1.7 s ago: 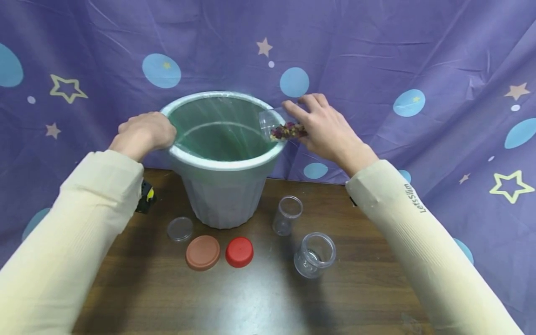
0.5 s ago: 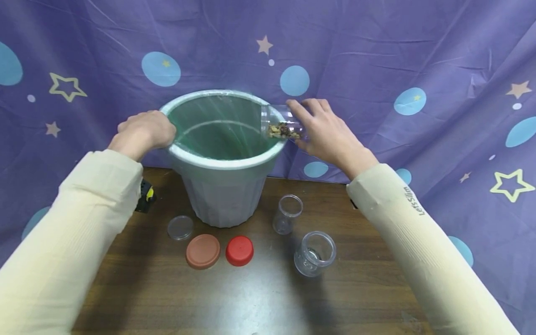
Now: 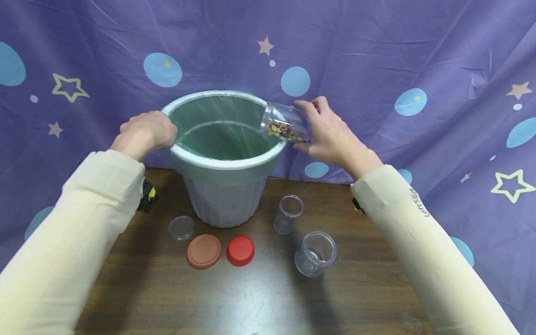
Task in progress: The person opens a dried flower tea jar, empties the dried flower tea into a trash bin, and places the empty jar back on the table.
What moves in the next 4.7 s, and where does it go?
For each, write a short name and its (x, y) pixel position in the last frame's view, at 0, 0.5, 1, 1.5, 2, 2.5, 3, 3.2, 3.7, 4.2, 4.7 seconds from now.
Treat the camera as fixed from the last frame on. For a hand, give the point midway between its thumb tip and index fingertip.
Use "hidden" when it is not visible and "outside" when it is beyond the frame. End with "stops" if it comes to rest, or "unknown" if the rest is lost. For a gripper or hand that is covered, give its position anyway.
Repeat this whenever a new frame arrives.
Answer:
clear plastic tea jar: (289, 124) (284, 122) (281, 121) (279, 121) (276, 122) (278, 122) (280, 122) (281, 123) (286, 113) (285, 114) (282, 118)
dried flower tea: (284, 132) (283, 128) (282, 130) (280, 132) (270, 137) (270, 137) (268, 135) (267, 134) (269, 126) (270, 129) (271, 138)
right hand: (289, 125) (288, 122) (284, 121) (283, 119) (282, 117) (283, 119) (283, 123) (283, 124) (289, 115) (290, 110) (284, 111)

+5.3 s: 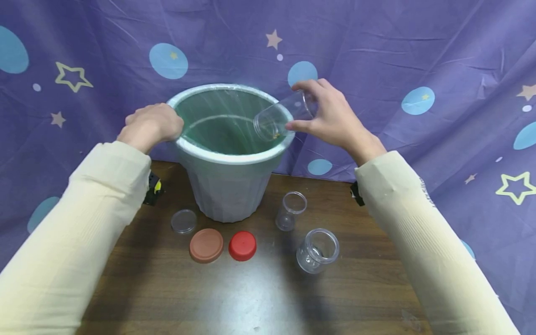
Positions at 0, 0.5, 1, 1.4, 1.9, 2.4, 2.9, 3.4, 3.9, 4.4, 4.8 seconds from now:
clear plastic tea jar: (284, 115) (281, 117) (283, 114) (279, 112) (284, 115) (284, 115) (284, 116) (284, 120) (285, 119) (298, 115) (310, 120)
right hand: (283, 107) (277, 109) (279, 106) (279, 105) (285, 106) (287, 112) (287, 117) (276, 121) (276, 119) (291, 113) (302, 114)

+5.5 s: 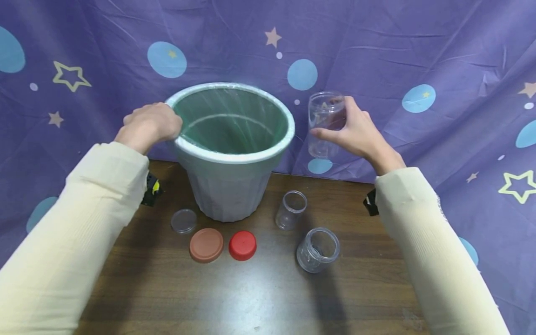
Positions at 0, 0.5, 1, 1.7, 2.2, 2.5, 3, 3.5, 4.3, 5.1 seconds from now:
clear plastic tea jar: (326, 124) (331, 139) (332, 152) (333, 169) (330, 182) (329, 188) (325, 197) (325, 203) (325, 207) (326, 210)
right hand: (317, 118) (325, 132) (326, 144) (328, 159) (323, 173) (324, 179) (320, 189) (321, 195) (321, 201) (321, 203)

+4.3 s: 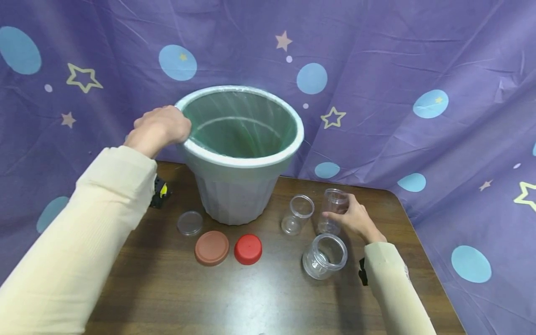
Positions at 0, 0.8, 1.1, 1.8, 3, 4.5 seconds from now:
right hand: (328, 205) (328, 208) (330, 211) (330, 217) stops

